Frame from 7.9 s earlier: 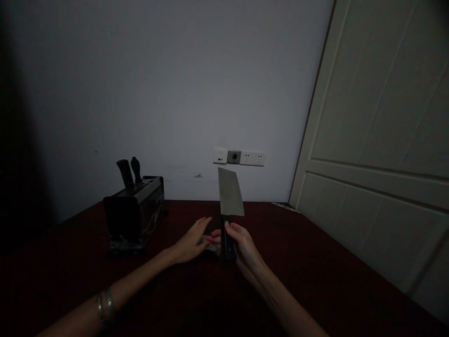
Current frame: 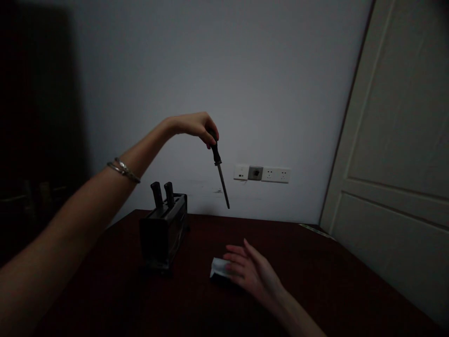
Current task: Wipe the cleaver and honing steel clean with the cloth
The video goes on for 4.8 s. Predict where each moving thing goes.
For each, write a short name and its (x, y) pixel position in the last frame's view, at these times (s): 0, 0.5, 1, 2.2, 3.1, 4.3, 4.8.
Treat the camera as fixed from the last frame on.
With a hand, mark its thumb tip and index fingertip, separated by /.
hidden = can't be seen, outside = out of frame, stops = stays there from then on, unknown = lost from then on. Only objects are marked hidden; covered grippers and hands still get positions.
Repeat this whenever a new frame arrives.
honing steel with black handle: (220, 172) (240, 224) (242, 248) (253, 258) (249, 259) (252, 264) (247, 266)
white and black cloth: (220, 270) (220, 270) (220, 270) (233, 277) (245, 265) (256, 254) (244, 224)
left hand: (214, 142)/(219, 142) (235, 217)/(240, 209) (240, 257)/(244, 245) (226, 288)/(227, 256) (231, 257)/(246, 254) (255, 258)/(259, 252) (242, 229)/(247, 223)
right hand: (243, 240)/(228, 248) (246, 227)/(229, 231) (248, 240)/(243, 247) (253, 268)/(249, 276) (252, 273)/(247, 284) (255, 271)/(248, 286) (248, 275)/(243, 292)

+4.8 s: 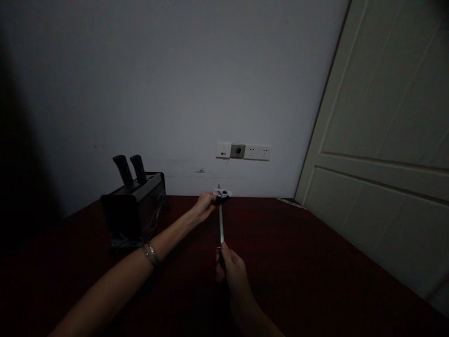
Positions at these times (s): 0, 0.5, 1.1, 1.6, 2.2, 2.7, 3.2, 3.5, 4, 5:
honing steel with black handle: (222, 233) (218, 238) (225, 228) (225, 220) (225, 233) (222, 234) (222, 230) (222, 229) (225, 229) (229, 226)
white and black cloth: (222, 196) (216, 185) (228, 235) (228, 233) (225, 205) (218, 184) (206, 187) (206, 200) (208, 205) (232, 234)
left hand: (220, 201)/(225, 195) (214, 187)/(215, 183) (216, 242)/(230, 230) (229, 238)/(235, 233) (227, 205)/(228, 203) (216, 184)/(217, 180) (204, 189)/(205, 184) (206, 202)/(207, 198) (208, 208)/(211, 203) (231, 239)/(234, 235)
right hand: (222, 240)/(218, 257) (220, 246)/(214, 265) (227, 236)/(221, 252) (229, 236)/(221, 253) (227, 238)/(220, 254) (223, 242)/(219, 259) (220, 242)/(221, 251) (222, 242)/(224, 249) (230, 238)/(224, 243) (228, 241)/(223, 247)

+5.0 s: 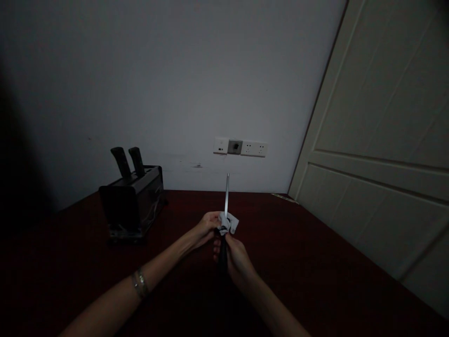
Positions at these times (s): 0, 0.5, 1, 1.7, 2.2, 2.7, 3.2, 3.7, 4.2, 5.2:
honing steel with black handle: (225, 216) (226, 224) (216, 229) (213, 235) (218, 211) (216, 219) (207, 235) (215, 221) (214, 206) (213, 204)
white and black cloth: (229, 223) (228, 218) (214, 198) (204, 190) (223, 221) (219, 215) (203, 191) (195, 190) (203, 208) (206, 221)
left hand: (228, 228)/(230, 225) (230, 216)/(232, 215) (214, 199)/(216, 195) (204, 191)/(205, 187) (214, 226)/(221, 220) (219, 217)/(221, 213) (201, 193)/(203, 188) (192, 190)/(193, 186) (194, 197)/(204, 199) (204, 229)/(209, 218)
right hand: (224, 229)/(220, 237) (226, 225)/(220, 238) (216, 234)/(213, 250) (214, 239)/(212, 255) (220, 228)/(217, 239) (217, 223)/(213, 235) (208, 239)/(206, 256) (217, 232)/(211, 242) (216, 225)/(214, 229) (215, 229)/(214, 228)

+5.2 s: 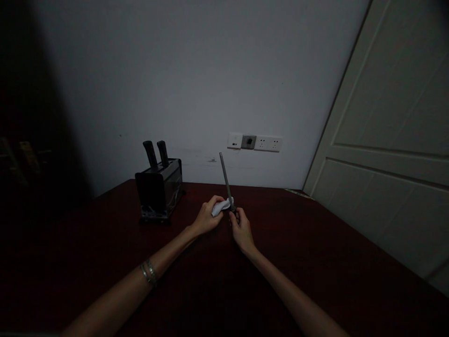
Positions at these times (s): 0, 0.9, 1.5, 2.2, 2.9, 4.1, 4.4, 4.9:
honing steel with black handle: (229, 192) (227, 189) (235, 189) (232, 187) (235, 189) (236, 187) (230, 186) (232, 186)
white and black cloth: (222, 206) (229, 210) (218, 193) (224, 203) (228, 197) (231, 214) (239, 206) (232, 205)
left hand: (220, 213)/(226, 203) (226, 215)/(234, 203) (216, 199)/(223, 191) (221, 206)/(227, 200) (223, 202)/(227, 194) (230, 217)/(236, 206) (239, 207)/(244, 201) (229, 208)/(238, 199)
right hand: (231, 213)/(230, 213) (230, 214)/(233, 213) (233, 209)/(235, 210) (235, 208)/(233, 210) (236, 207)/(231, 214) (238, 208)/(237, 205) stops

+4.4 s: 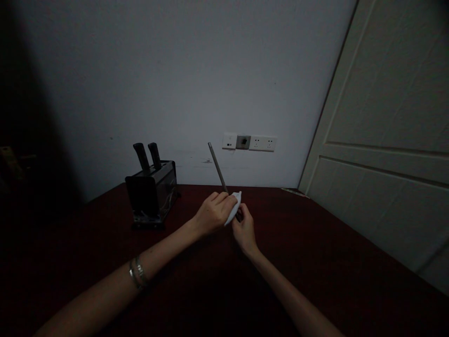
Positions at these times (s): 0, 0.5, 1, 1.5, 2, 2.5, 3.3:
honing steel with black handle: (224, 187) (226, 187) (229, 191) (229, 195) (230, 195) (229, 196) (219, 179)
white and black cloth: (234, 208) (226, 207) (211, 188) (217, 198) (220, 201) (212, 217) (215, 228)
left hand: (233, 209)/(238, 202) (223, 210)/(232, 201) (208, 191)/(209, 183) (214, 200)/(216, 192) (217, 203)/(221, 196) (213, 211)/(214, 215) (204, 222)/(217, 217)
right hand: (231, 213)/(231, 209) (230, 209)/(231, 207) (231, 208)/(230, 213) (232, 210)/(227, 213) (232, 211)/(229, 213) (231, 212)/(226, 214) (219, 191)/(216, 197)

